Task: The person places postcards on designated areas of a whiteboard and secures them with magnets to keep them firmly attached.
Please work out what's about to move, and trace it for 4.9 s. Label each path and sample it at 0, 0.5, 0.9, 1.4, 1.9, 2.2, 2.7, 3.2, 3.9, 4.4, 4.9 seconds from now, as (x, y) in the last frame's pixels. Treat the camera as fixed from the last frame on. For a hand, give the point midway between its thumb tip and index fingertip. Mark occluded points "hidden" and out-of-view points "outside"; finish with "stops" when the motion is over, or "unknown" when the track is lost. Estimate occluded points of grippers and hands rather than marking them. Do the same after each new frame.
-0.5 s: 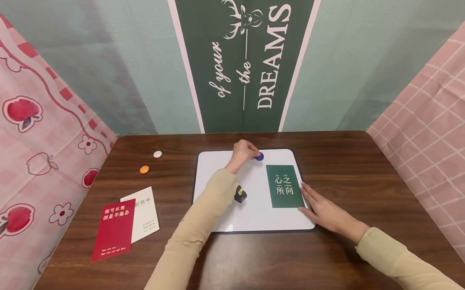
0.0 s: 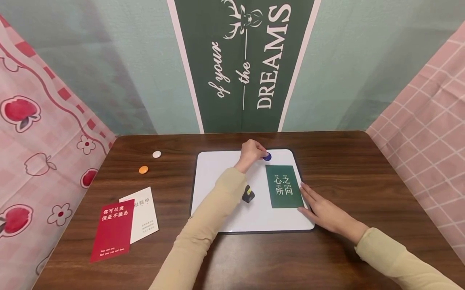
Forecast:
blue round magnet: (267, 156) (272, 158) (276, 159) (280, 162) (281, 165) stops
left hand: (272, 153) (277, 155) (281, 156) (286, 159) (286, 161) (285, 161) (283, 161) (276, 166) (266, 176) (256, 182) (245, 185)

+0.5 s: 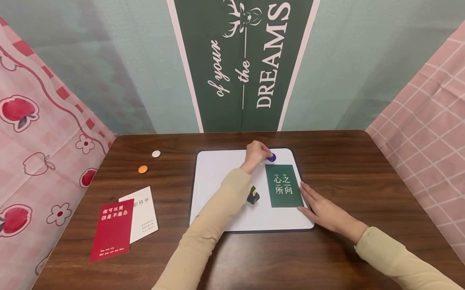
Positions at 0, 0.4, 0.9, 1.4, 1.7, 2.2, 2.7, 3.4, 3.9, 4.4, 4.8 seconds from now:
blue round magnet: (272, 157) (275, 158) (280, 161) (280, 164) stops
left hand: (277, 154) (281, 155) (286, 158) (286, 160) (285, 161) (283, 160) (276, 165) (266, 175) (256, 182) (245, 184) (236, 186)

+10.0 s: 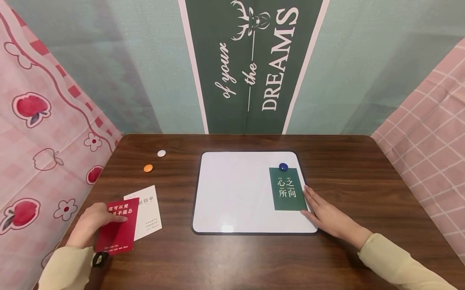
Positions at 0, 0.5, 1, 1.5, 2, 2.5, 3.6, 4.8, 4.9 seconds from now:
red postcard: (118, 226) (116, 226) (118, 221) (130, 212) (147, 205) (158, 200) (192, 189) (224, 184) (227, 184)
left hand: (115, 220) (107, 220) (107, 211) (117, 200) (132, 193) (144, 187) (180, 176) (213, 170) (216, 170)

